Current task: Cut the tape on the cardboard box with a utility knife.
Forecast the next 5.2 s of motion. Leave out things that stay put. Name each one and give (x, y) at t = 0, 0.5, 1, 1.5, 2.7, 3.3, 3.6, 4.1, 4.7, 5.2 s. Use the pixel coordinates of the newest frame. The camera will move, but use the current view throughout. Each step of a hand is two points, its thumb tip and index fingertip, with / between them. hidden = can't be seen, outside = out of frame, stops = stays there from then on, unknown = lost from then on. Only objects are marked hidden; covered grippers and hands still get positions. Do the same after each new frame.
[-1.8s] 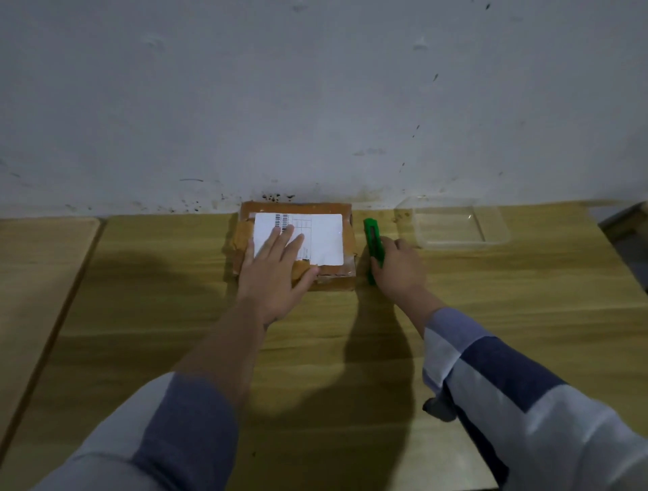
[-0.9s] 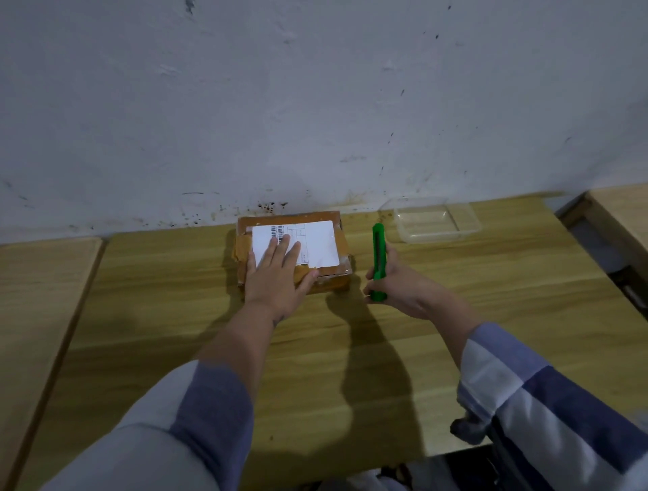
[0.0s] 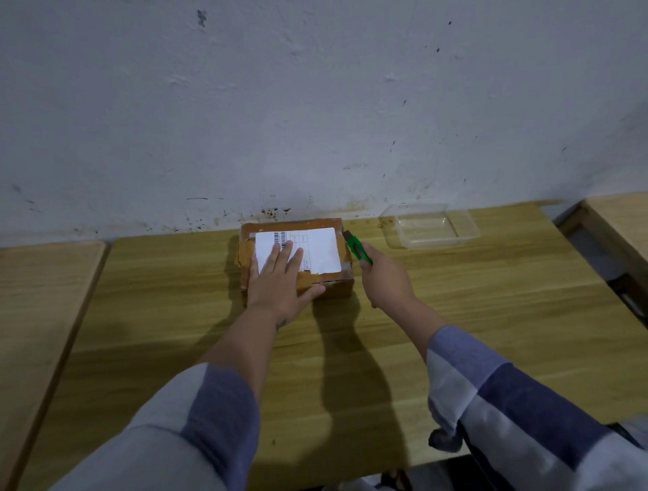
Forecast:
cardboard box with white label: (296, 258) (296, 258) (296, 258) (296, 258) (312, 268) (323, 266) (324, 270) (329, 270) (335, 269) (342, 269)
green utility knife: (362, 256) (357, 268) (359, 281) (381, 278) (390, 280) (383, 282) (374, 270) (373, 278) (384, 301) (409, 315)
left hand: (322, 282)/(299, 244) (322, 279)/(299, 244) (322, 279)/(298, 243) (325, 281)/(299, 244) (344, 285)/(318, 251) (359, 285)/(329, 254) (351, 320)/(335, 261) (349, 314)/(336, 261) (364, 312)/(341, 263) (380, 318)/(350, 265)
right hand: (365, 259)/(366, 237) (369, 286)/(362, 246) (374, 313)/(366, 264) (382, 286)/(385, 254) (391, 291)/(398, 260) (386, 292)/(390, 261) (372, 287)/(373, 273) (368, 307)/(376, 264) (390, 333)/(389, 286) (415, 327)/(410, 288)

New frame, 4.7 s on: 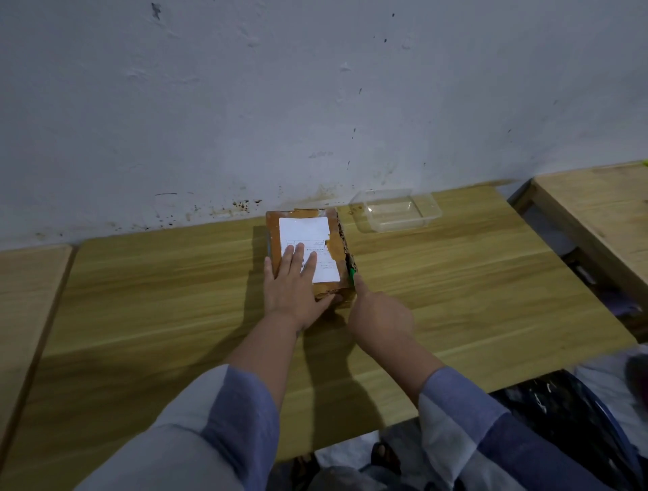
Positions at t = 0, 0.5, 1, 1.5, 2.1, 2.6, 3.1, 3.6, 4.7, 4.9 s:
green utility knife: (354, 277) (379, 289) (403, 317) (361, 333) (316, 347) (299, 359) (298, 373) (340, 355) (357, 243) (350, 236)
left hand: (337, 290)/(313, 247) (353, 294)/(321, 248) (326, 300)/(316, 263) (304, 312)/(318, 265) (299, 311)/(316, 265) (300, 312)/(316, 266) (297, 308)/(316, 266) (294, 313)/(312, 267) (315, 263)/(300, 233) (316, 262)/(300, 232)
right hand: (361, 305)/(358, 263) (384, 298)/(378, 263) (395, 324)/(398, 292) (361, 325)/(370, 299) (320, 340)/(341, 311) (301, 351)/(324, 320) (306, 364)/(321, 330) (349, 344)/(360, 312) (359, 251)/(362, 242) (349, 245)/(352, 240)

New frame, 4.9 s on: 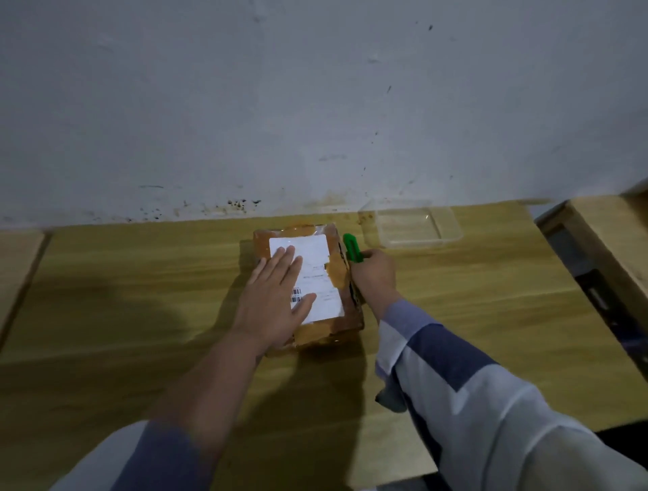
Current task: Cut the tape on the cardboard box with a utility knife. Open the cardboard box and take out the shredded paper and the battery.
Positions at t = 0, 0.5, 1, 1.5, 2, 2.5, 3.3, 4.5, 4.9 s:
cardboard box with white label: (305, 283) (305, 283) (285, 298) (231, 351) (229, 365) (230, 362) (222, 358) (233, 319) (233, 319)
left hand: (314, 289)/(300, 248) (316, 288)/(301, 248) (302, 292)/(290, 256) (258, 371)/(253, 325) (220, 405)/(161, 345) (221, 404)/(163, 346) (138, 306)/(134, 293) (217, 325)/(210, 290) (233, 379)/(226, 291)
right hand: (354, 263)/(358, 256) (341, 219)/(335, 215) (330, 252)/(319, 241) (297, 355)/(311, 332) (284, 379)/(280, 353) (281, 377)/(287, 365) (294, 276)/(285, 259) (275, 289)/(263, 274) (249, 371)/(247, 283)

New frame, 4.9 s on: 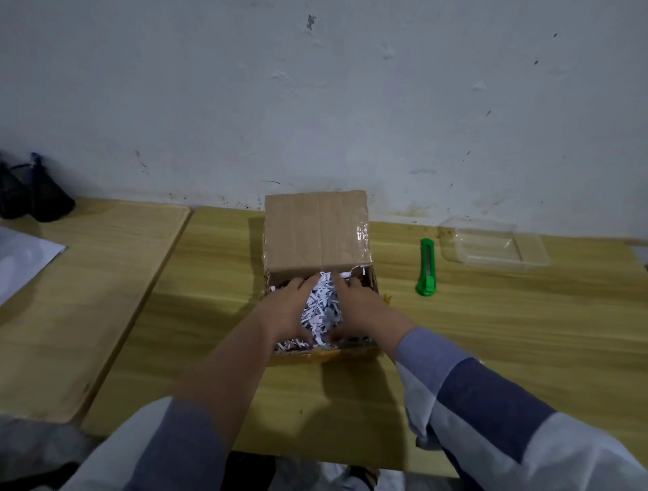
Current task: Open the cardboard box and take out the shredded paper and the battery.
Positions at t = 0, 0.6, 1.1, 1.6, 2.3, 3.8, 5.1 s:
bunch of white shredded paper: (321, 309) (322, 310) (325, 288) (499, 306) (597, 362) (632, 372) outside
mint green battery pack with red strip: hidden hidden hidden hidden hidden (558, 344) (574, 311)
left hand: (312, 342)/(317, 270) (314, 340)/(314, 277) (331, 299)/(328, 252) (467, 315)/(479, 264) (541, 376)/(516, 303) (519, 343)/(502, 304) (557, 327)/(527, 296)
right hand: (326, 339)/(334, 267) (325, 335)/(330, 278) (327, 313)/(338, 252) (480, 327)/(502, 269) (564, 371)/(558, 315) (561, 333)/(554, 323) (575, 301)/(579, 296)

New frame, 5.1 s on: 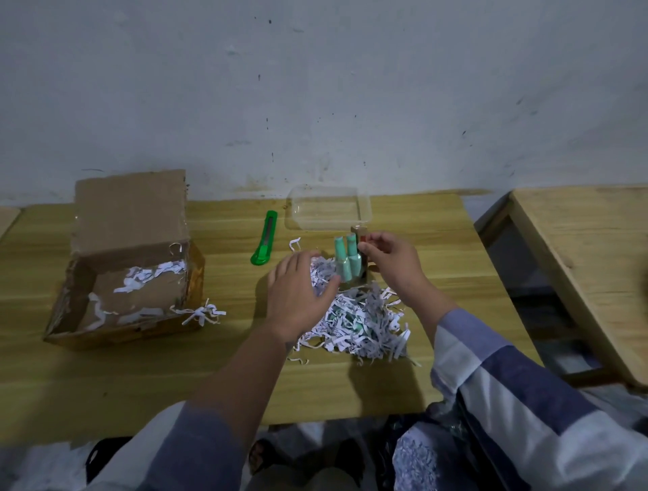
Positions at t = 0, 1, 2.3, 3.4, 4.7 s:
mint green battery pack with red strip: (350, 257) (358, 246) (409, 250) stops
mint green battery pack: hidden hidden hidden (355, 289) (331, 275)
left hand: (337, 273)/(319, 250) (352, 274)/(345, 249) (344, 299)/(345, 282) (330, 302)/(324, 278) (331, 287)/(321, 285)
right hand: (359, 248)/(358, 243) (341, 250)/(361, 242) (360, 282)/(353, 279) (340, 289)/(347, 275) (345, 286)/(348, 272)

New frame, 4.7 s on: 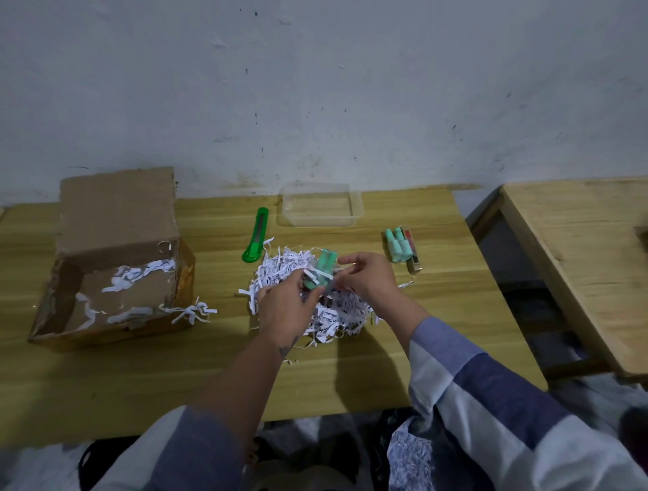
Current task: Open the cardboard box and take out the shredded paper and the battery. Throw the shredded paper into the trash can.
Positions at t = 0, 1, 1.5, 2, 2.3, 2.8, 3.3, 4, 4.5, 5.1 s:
bunch of white shredded paper: (308, 298) (308, 298) (308, 298) (308, 298) (308, 298) (311, 298) (303, 283) (376, 322) (526, 468) (452, 489)
mint green battery pack: (322, 270) (342, 264) (406, 236) (429, 247) (424, 250) (428, 254) (428, 254) (428, 254) (428, 254) hidden
left hand: (322, 282)/(313, 281) (334, 272)/(330, 253) (337, 292)/(343, 283) (337, 295)/(340, 288) (337, 296)/(341, 289) (320, 300)/(300, 260) (301, 322)/(287, 271) (349, 353)/(365, 303) outside/(538, 452) outside/(448, 457)
right hand: (336, 282)/(339, 268) (337, 256)/(340, 253) (400, 225)/(414, 220) (422, 236)/(435, 233) (420, 241)/(430, 236) (328, 331)/(339, 265) (316, 301)/(314, 259) (389, 361)/(391, 330) outside outside

